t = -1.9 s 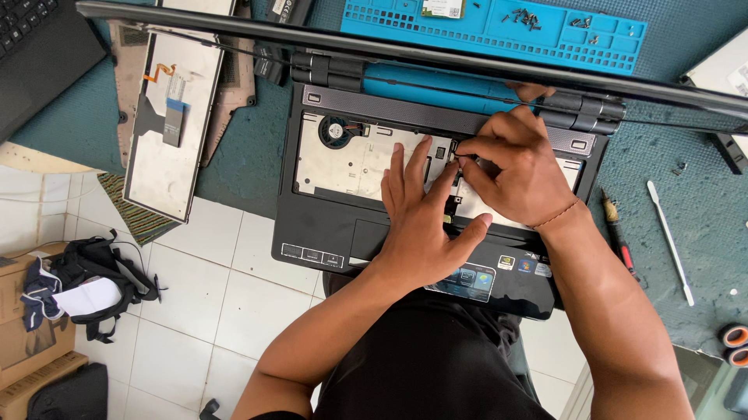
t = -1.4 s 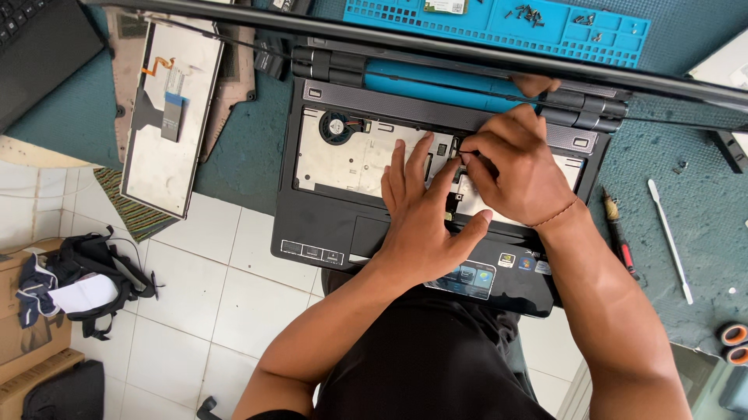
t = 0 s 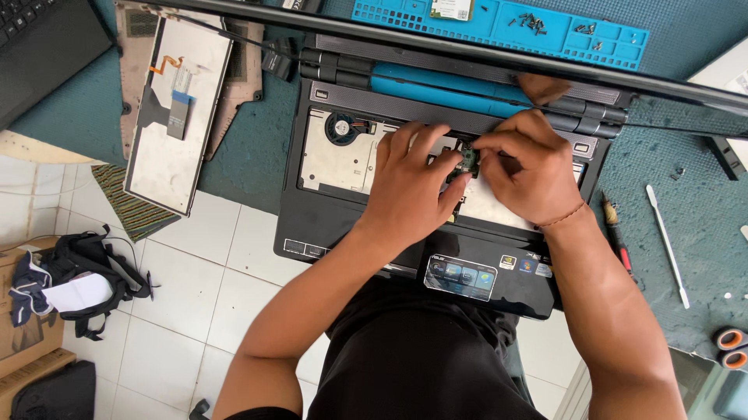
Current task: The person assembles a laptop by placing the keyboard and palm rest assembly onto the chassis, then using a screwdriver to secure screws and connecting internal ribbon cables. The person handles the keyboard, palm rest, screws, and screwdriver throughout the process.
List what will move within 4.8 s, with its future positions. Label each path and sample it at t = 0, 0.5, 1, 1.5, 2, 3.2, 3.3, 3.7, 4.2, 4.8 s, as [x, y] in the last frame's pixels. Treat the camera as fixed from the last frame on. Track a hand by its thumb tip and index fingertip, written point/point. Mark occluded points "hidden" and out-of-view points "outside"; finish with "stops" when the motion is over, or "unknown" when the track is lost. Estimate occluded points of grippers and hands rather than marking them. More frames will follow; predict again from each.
left hand: [465, 176]/[456, 159] [456, 156]/[453, 147] [452, 180]/[446, 159] [451, 182]/[453, 156] [460, 206]/[459, 155] [440, 192]/[450, 161] [441, 193]/[450, 162] [441, 198]/[450, 162] [435, 198]/[442, 141] [436, 201]/[441, 140]
right hand: [487, 147]/[476, 148] [470, 147]/[470, 151] [472, 154]/[475, 155] [469, 151]/[461, 148] [480, 152]/[468, 154] [465, 144]/[468, 149] stops

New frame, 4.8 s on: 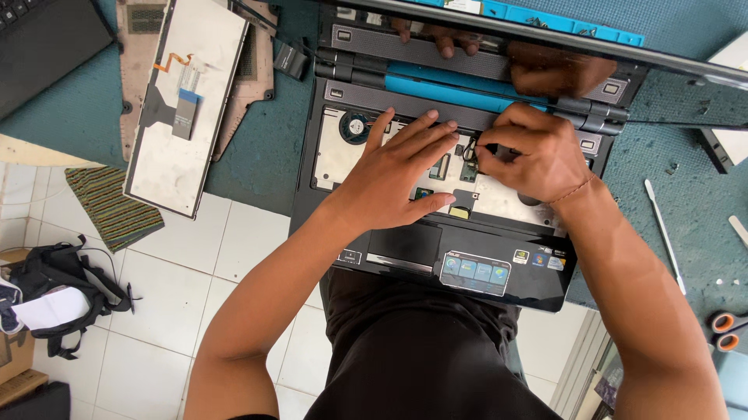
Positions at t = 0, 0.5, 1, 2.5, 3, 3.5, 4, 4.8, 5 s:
left hand: [454, 197]/[458, 138] [454, 198]/[458, 140] [455, 197]/[458, 137] [456, 200]/[457, 139] [457, 202]/[457, 140] [460, 204]/[459, 139] [464, 159]/[462, 152] [315, 189]/[304, 166] [312, 188]/[300, 169]
right hand: [478, 143]/[479, 148] [479, 146]/[479, 148] [483, 142]/[484, 155] [478, 140]/[481, 145] [476, 141]/[481, 145] [488, 150]/[489, 143] [493, 150]/[495, 147] [589, 212]/[604, 205] [586, 214]/[595, 215]

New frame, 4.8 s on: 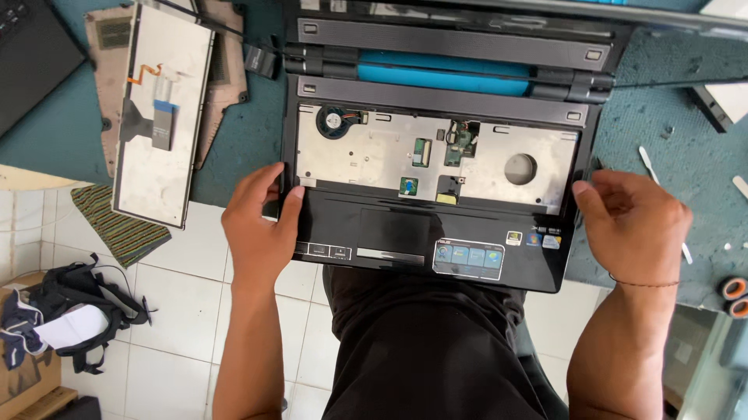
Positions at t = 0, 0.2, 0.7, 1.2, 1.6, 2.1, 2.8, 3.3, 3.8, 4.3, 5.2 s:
left hand: [295, 189]/[282, 167] [294, 188]/[280, 171] [291, 180]/[282, 177] [340, 194]/[325, 181] [401, 279]/[410, 216] [401, 277]/[391, 223] [391, 279]/[391, 222] [324, 265]/[318, 209] [317, 278]/[269, 249] [310, 282]/[276, 254] [291, 223]/[268, 208]
right hand: [581, 187]/[596, 178] [579, 189]/[589, 189] [576, 182]/[592, 195] [576, 184]/[594, 183] [574, 186]/[596, 183] [469, 293]/[490, 211] [483, 284]/[476, 213] [483, 288]/[475, 210] [475, 289]/[473, 209] [476, 293]/[474, 207] [476, 295]/[473, 206]

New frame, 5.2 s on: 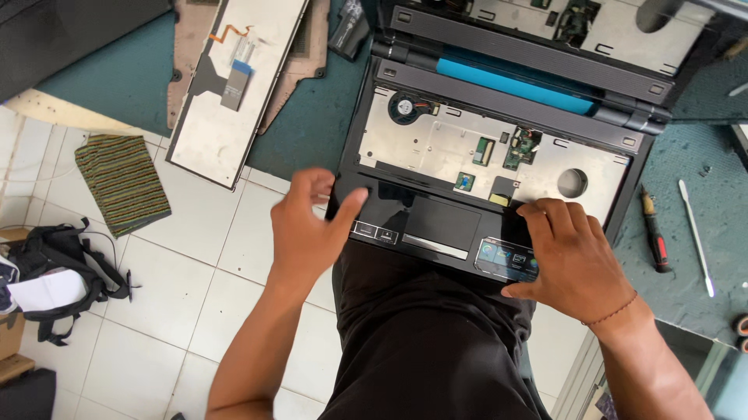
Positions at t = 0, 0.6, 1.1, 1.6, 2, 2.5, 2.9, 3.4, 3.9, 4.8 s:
left hand: [359, 196]/[333, 180] [374, 96]/[347, 104] [377, 108]/[351, 97] [395, 67]/[359, 76] [394, 62]/[352, 85] [365, 99]/[347, 98] [375, 115]/[350, 99] [369, 96]/[353, 96] [356, 131]/[351, 100] [351, 139]/[350, 112]
right hand: [509, 300]/[523, 212] [506, 300]/[526, 213] [509, 296]/[522, 211] [505, 303]/[526, 213] [507, 302]/[526, 213] [511, 298]/[523, 212] [512, 302]/[523, 213] [509, 302]/[522, 213] [434, 171]/[422, 153] [397, 111]/[381, 94]

